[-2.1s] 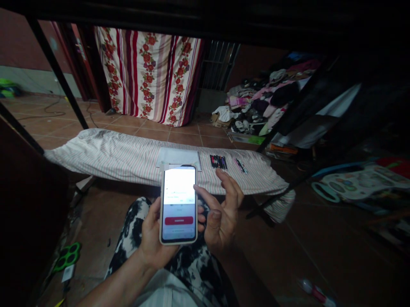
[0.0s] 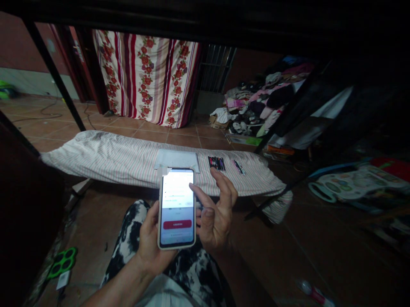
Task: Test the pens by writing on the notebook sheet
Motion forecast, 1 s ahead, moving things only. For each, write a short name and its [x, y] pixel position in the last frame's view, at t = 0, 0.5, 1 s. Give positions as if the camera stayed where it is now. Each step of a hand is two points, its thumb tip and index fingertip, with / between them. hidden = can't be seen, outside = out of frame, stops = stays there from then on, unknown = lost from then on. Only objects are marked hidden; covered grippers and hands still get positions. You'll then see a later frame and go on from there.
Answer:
right hand: [207, 211]/[191, 186] [206, 217]/[188, 193] [211, 222]/[190, 196]

